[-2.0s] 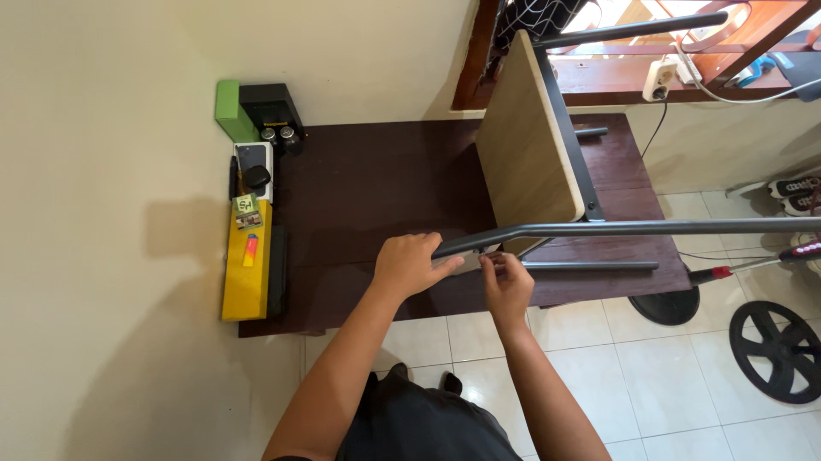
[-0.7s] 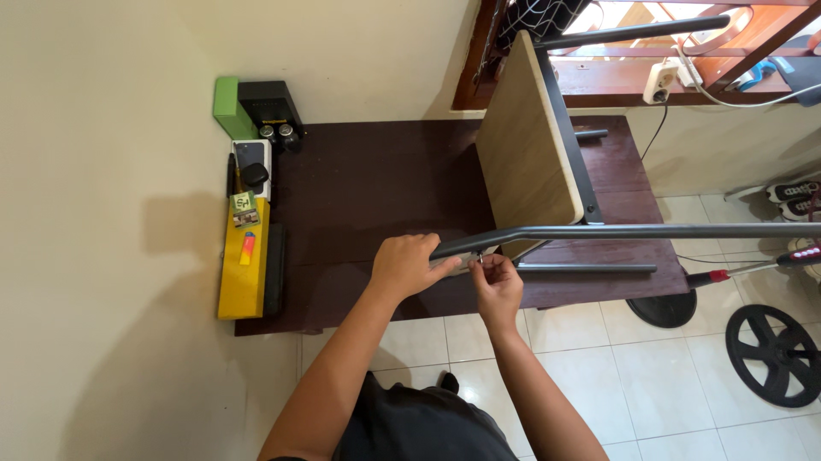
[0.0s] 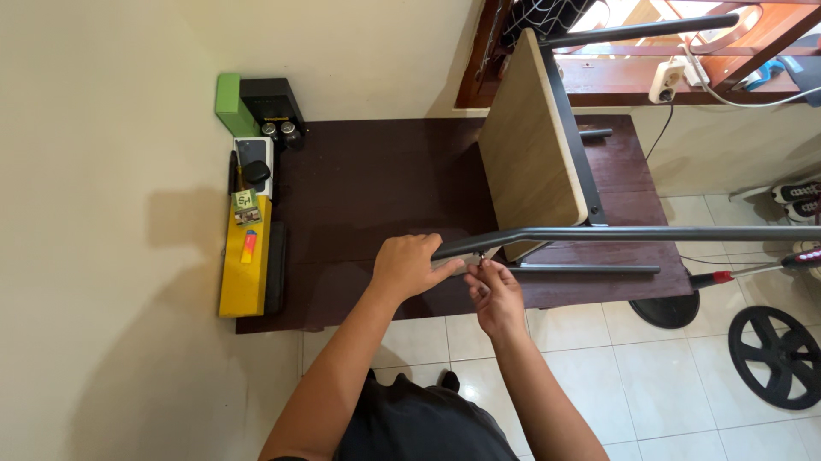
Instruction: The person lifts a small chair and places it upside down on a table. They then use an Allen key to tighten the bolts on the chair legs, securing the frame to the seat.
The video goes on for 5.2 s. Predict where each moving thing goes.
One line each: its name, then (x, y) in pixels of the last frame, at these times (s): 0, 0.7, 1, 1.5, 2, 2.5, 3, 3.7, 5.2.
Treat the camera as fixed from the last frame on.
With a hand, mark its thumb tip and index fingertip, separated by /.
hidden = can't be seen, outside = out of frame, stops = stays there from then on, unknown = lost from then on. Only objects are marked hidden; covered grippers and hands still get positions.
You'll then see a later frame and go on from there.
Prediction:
small silver Allen key: (481, 261) (483, 260) (499, 258) (481, 256) (473, 261) (481, 259) stops
right hand: (490, 260)/(485, 262) (489, 259)/(484, 259) (489, 258)/(495, 261) (473, 266)/(476, 261) (478, 262)/(479, 264) (474, 260)/(479, 265) (487, 260)/(486, 266) (491, 257)/(493, 261) (480, 255)/(490, 264)

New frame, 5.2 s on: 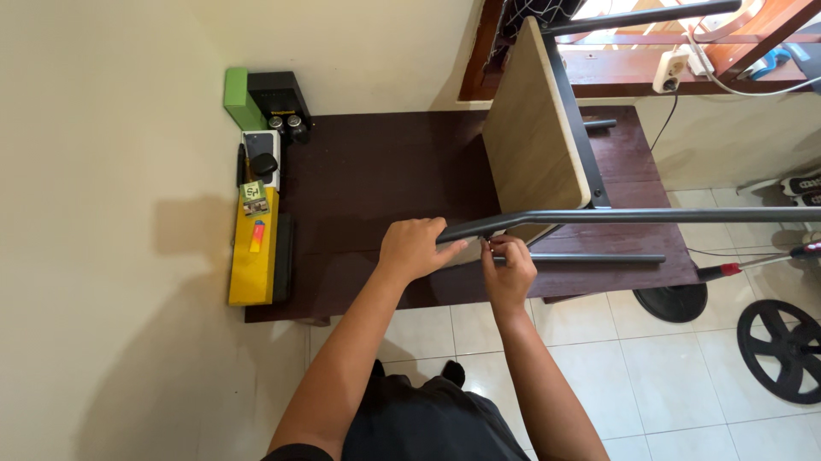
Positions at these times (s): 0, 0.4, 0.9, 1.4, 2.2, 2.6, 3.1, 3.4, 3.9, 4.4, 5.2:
small silver Allen key: (489, 243) (488, 244) (489, 244) (503, 244) (484, 254) (483, 251) (484, 255) (484, 248) (483, 261) stops
left hand: (464, 244)/(435, 240) (463, 244)/(435, 241) (464, 246)/(436, 242) (466, 247)/(437, 243) (466, 248)/(439, 242) (466, 248)/(440, 244) (462, 236)/(448, 241) (470, 237)/(472, 233) (475, 240)/(487, 233) stops
right hand: (484, 240)/(494, 249) (481, 239)/(494, 249) (481, 241)/(495, 251) (492, 248)/(497, 252) (485, 259)/(481, 253) (484, 254)/(480, 250) (485, 254)/(478, 254) stops

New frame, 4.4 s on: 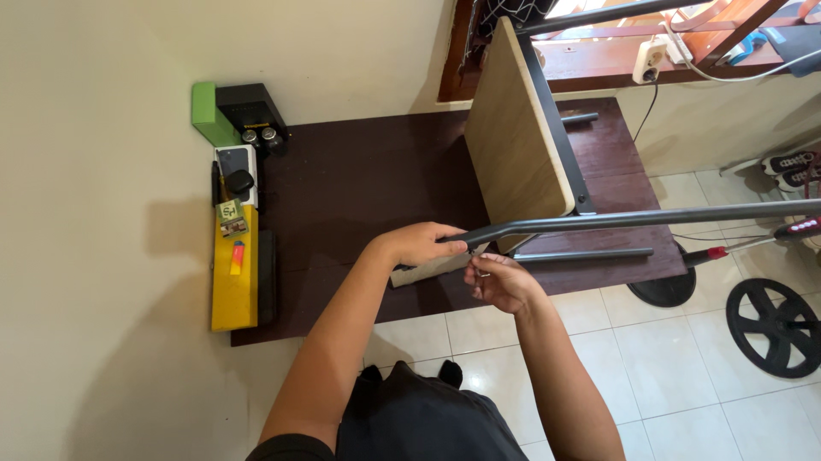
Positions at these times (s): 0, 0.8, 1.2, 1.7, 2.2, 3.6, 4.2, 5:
small black bolt: (471, 251) (469, 252) (468, 252) (468, 252) (469, 251) hidden (402, 364) (288, 355)
left hand: (464, 247)/(472, 240) (465, 248)/(473, 240) (463, 251)/(452, 251) (462, 251)/(453, 249) (462, 251)/(453, 251) (466, 311)/(465, 300) (402, 357)/(400, 349) (292, 354)/(300, 344)
right hand: (476, 258)/(476, 262) (479, 257)/(470, 262) (473, 255)/(479, 260) (476, 256)/(465, 262) (471, 254)/(471, 261) (472, 303)/(475, 315) (424, 323)/(418, 338) (293, 359)/(288, 350)

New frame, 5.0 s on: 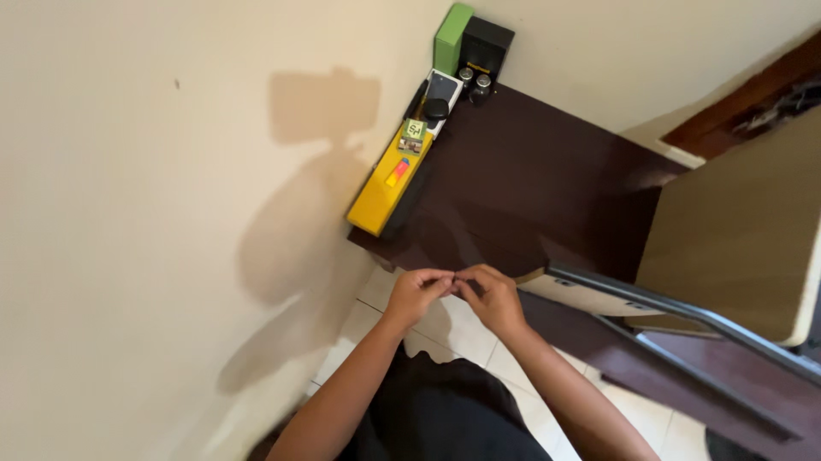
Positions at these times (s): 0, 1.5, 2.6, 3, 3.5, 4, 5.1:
small silver Allen key: hidden hidden (556, 291) (568, 289) (566, 286) (570, 269) (566, 259)
left hand: (447, 279)/(453, 275) (401, 235)/(419, 214) (559, 245)/(571, 225) (570, 244)/(577, 229) (577, 242)/(587, 228) (570, 244)/(582, 228) (566, 243)/(580, 227)
right hand: (459, 283)/(459, 274) (430, 210)/(439, 200) (568, 298)/(569, 294) (583, 295)/(584, 297) (570, 291)/(564, 283) (567, 275)/(572, 267) (566, 257)/(561, 262)

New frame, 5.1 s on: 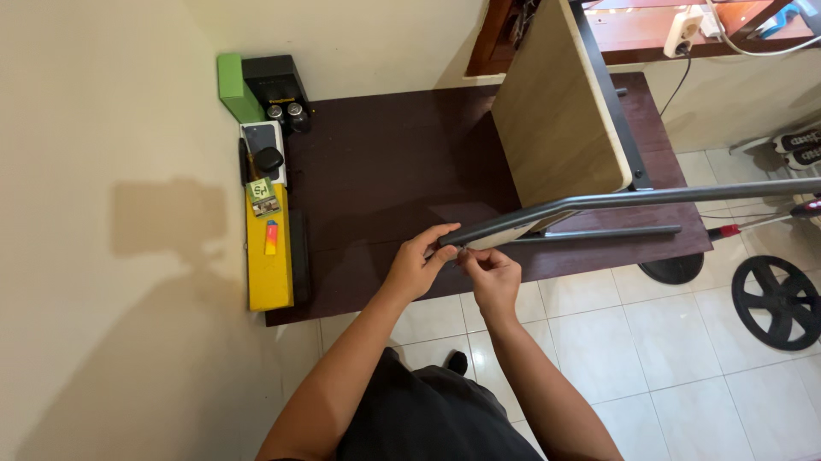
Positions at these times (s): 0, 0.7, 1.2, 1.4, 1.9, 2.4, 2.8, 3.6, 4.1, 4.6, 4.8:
right hand: (466, 252)/(465, 257) (466, 252)/(464, 254) (466, 255)/(453, 257) (467, 254)/(450, 261) (471, 257)/(456, 270) (464, 255)/(459, 273) (462, 256)/(458, 273) (462, 256)/(459, 269) (469, 254)/(461, 266) (470, 251)/(465, 260) (469, 250)/(466, 258)

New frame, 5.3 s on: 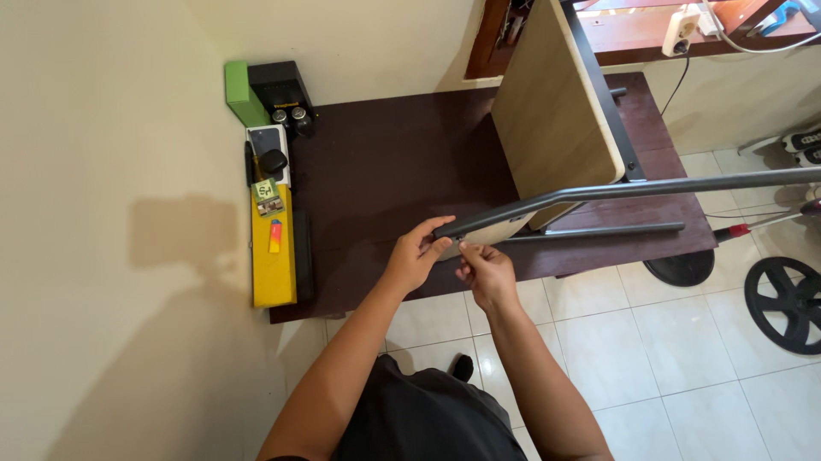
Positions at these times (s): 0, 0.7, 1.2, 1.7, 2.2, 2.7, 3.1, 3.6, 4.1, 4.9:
small silver Allen key: (464, 245) (475, 245) (471, 248) (458, 248) (458, 251) (451, 254) (461, 253) (460, 253) (460, 251) (450, 249)
left hand: (450, 240)/(453, 219) (451, 241)/(454, 222) (449, 244)/(453, 230) (449, 244)/(453, 232) (445, 232)/(452, 239) (447, 235)/(452, 252) (450, 236)/(457, 240) stops
right hand: (465, 243)/(467, 251) (465, 240)/(457, 255) (458, 246)/(459, 266) (472, 263)/(470, 259) (467, 247)/(447, 257) (454, 252)/(447, 258) (460, 258)/(465, 262) (466, 254)/(455, 259) (466, 251)/(460, 256) (456, 263)/(449, 249)

